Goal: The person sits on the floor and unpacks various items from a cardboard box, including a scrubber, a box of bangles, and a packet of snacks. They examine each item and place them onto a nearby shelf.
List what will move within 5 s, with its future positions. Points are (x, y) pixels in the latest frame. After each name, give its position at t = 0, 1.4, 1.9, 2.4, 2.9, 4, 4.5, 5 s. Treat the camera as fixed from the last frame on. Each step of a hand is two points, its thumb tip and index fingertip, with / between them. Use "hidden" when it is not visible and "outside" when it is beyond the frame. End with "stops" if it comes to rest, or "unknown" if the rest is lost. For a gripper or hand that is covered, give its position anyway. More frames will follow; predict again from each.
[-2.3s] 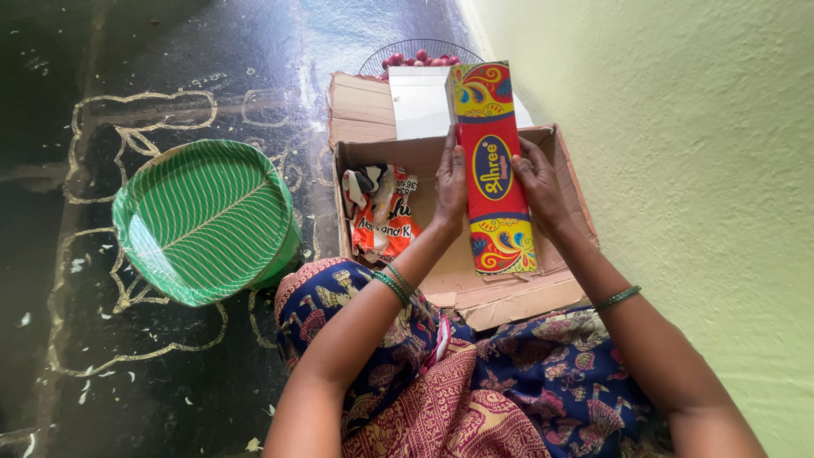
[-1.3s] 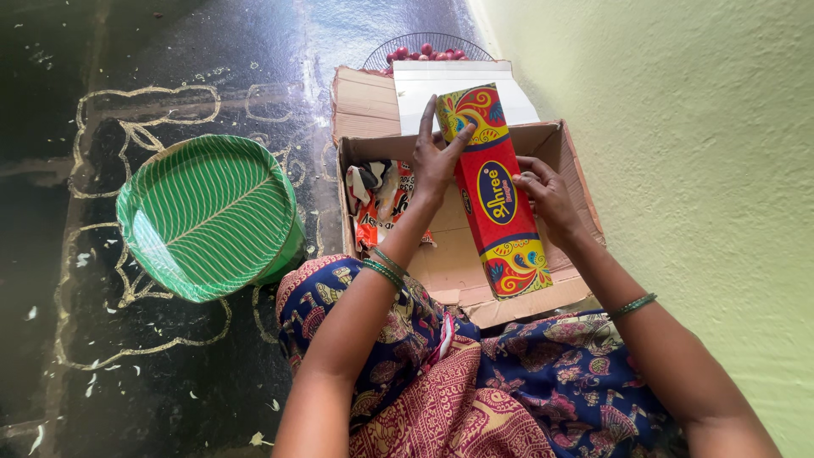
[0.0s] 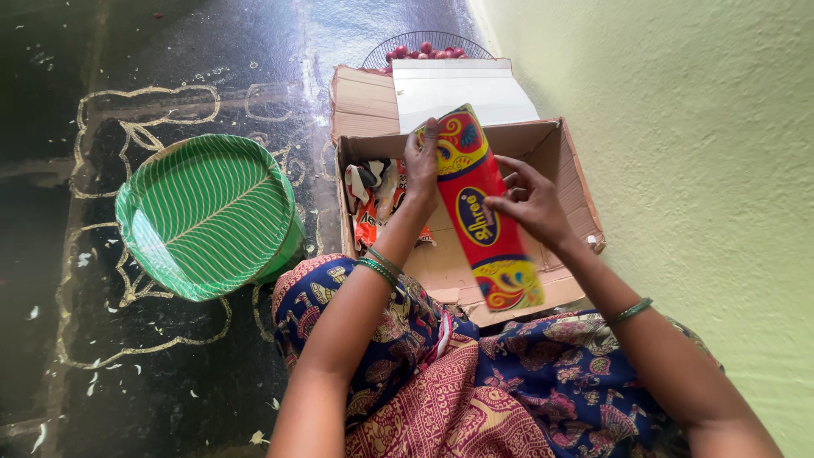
red and yellow Shree bangle box: (478, 212) (489, 237) (519, 206) (493, 175) (484, 147) (517, 144) (477, 124) (492, 121)
left hand: (430, 124)/(436, 128) (466, 136)/(479, 138) (510, 167)/(514, 177) (471, 141)/(474, 156) (469, 141)/(467, 151) (501, 160)/(503, 179) (468, 140)/(471, 154) (489, 154)/(486, 167)
right hand: (488, 201)/(495, 158) (509, 140)/(503, 147) (581, 106)/(564, 119) (521, 147)/(512, 153) (503, 159)/(494, 164) (550, 132)/(538, 138) (510, 164)/(503, 167) (524, 155)/(509, 166)

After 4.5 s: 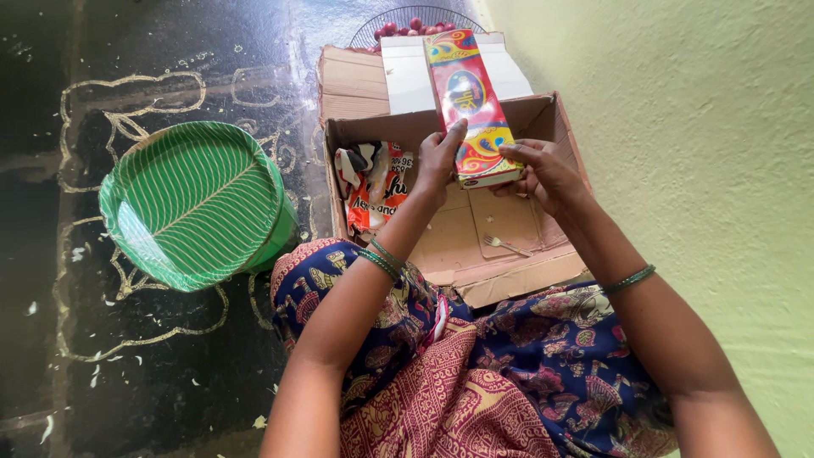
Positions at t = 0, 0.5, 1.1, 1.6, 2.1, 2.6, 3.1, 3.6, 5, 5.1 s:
red and yellow Shree bangle box: (471, 106) (486, 102) (548, 128) (483, 170) (506, 197) (510, 196) (528, 175) (502, 165) (517, 159) (514, 156)
left hand: (462, 122)/(465, 137) (484, 137)/(481, 151) (537, 191)/(509, 178) (475, 119)/(460, 129) (507, 152)/(492, 155) (500, 146)/(497, 157) (486, 154)/(539, 170) (480, 149)/(504, 149) (465, 145)/(493, 146) (468, 144)/(497, 148)
right hand: (505, 146)/(497, 150) (519, 137)/(504, 149) (579, 121)/(549, 127) (506, 148)/(487, 162) (537, 119)/(503, 134) (539, 117)/(509, 127) (569, 101)/(540, 110) (505, 139)/(516, 130) (548, 107)/(535, 106) (543, 111)/(532, 106)

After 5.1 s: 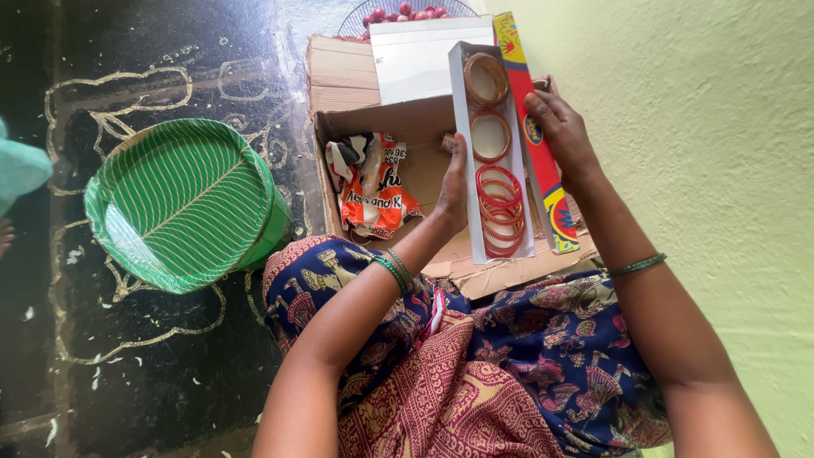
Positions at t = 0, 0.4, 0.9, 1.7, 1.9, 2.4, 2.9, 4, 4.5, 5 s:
red and yellow Shree bangle box: (506, 148) (501, 147) (502, 147) (501, 148) (500, 145) (505, 140) (477, 135) (484, 130) (485, 129) (478, 130)
bunch of red and gold bangles: (499, 188) (499, 188) (499, 188) (499, 188) (499, 188) (499, 188) (499, 188) (488, 152) (489, 153) (483, 159)
left hand: (459, 137)/(489, 139) (462, 133)/(504, 140) (468, 134)/(509, 143) (459, 132)/(502, 137) (454, 130)/(500, 135) (446, 129)/(485, 128) (439, 117)/(482, 124) (433, 121)/(469, 118) (432, 127)/(478, 126) (427, 126)/(472, 119)
right hand: (534, 100)/(523, 95) (513, 111)/(525, 96) (514, 112)/(526, 95) (516, 108)/(530, 94) (523, 104)/(527, 93) (559, 92)/(532, 102) (482, 187)/(480, 154) (509, 164)/(502, 143) (516, 160)/(513, 146) (509, 173)/(506, 155)

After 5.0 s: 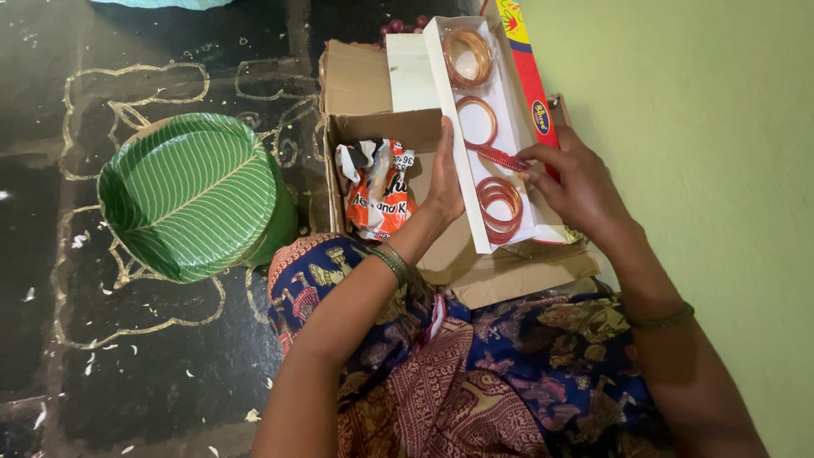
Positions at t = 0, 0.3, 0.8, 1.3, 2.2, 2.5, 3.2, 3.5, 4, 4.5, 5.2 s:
red and yellow Shree bangle box: (496, 127) (498, 126) (488, 132) (479, 137) (467, 127) (454, 117) (457, 120) (487, 95) (548, 75) (547, 74) (513, 64)
bunch of red and gold bangles: (500, 158) (494, 175) (494, 175) hidden hidden hidden hidden hidden hidden hidden hidden
left hand: (444, 120)/(490, 116) (441, 119)/(489, 116) (448, 124)/(493, 123) (456, 130)/(482, 138) (428, 119)/(481, 118) (410, 107)/(473, 106) (406, 114)/(461, 103) (460, 113)/(492, 116) (523, 153)/(521, 120) (518, 158)/(517, 123) (504, 137)/(504, 133)
right hand: (525, 174)/(524, 156) (526, 183)/(520, 150) (505, 182)/(520, 115) (491, 179)/(495, 122) (477, 173)/(481, 141) (484, 172)/(490, 141) (479, 176)/(483, 173) (511, 142)/(502, 150) (569, 111)/(549, 112) (557, 116)/(547, 120) (551, 112)/(533, 114)

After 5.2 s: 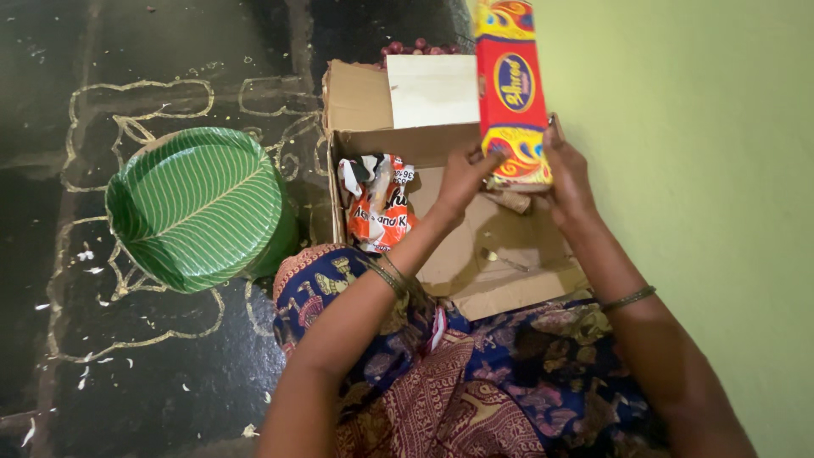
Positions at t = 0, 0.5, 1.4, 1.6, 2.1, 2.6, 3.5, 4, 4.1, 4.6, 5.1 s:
red and yellow Shree bangle box: (513, 87) (516, 86) (482, 161) (482, 166) (518, 220) (513, 202) (600, 123) (681, 110) (706, 109) outside outside
left hand: (504, 155)/(505, 151) (500, 151)/(501, 148) (459, 119)/(465, 122) (459, 122)/(467, 124) (523, 172)/(524, 170) (505, 147)/(509, 151) (586, 164)/(585, 157) (654, 154)/(642, 156) (677, 150)/(658, 159) (776, 120)/(740, 103) outside
right hand: (550, 131)/(533, 133) (561, 129)/(535, 130) (511, 167)/(497, 170) (511, 164)/(499, 173) (570, 126)/(555, 138) (542, 158)/(543, 172) (612, 188)/(600, 184) (684, 197)/(669, 184) (699, 201)/(688, 184) outside/(796, 151) outside

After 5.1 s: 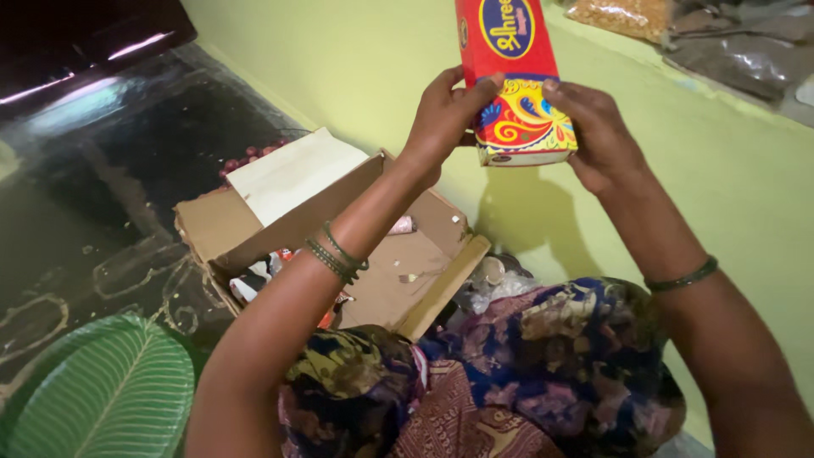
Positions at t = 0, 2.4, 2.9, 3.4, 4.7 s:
red and yellow Shree bangle box: (511, 45) outside outside outside outside
left hand: (497, 80)/(479, 74) outside outside outside outside
right hand: (550, 89)/(529, 91) outside unknown

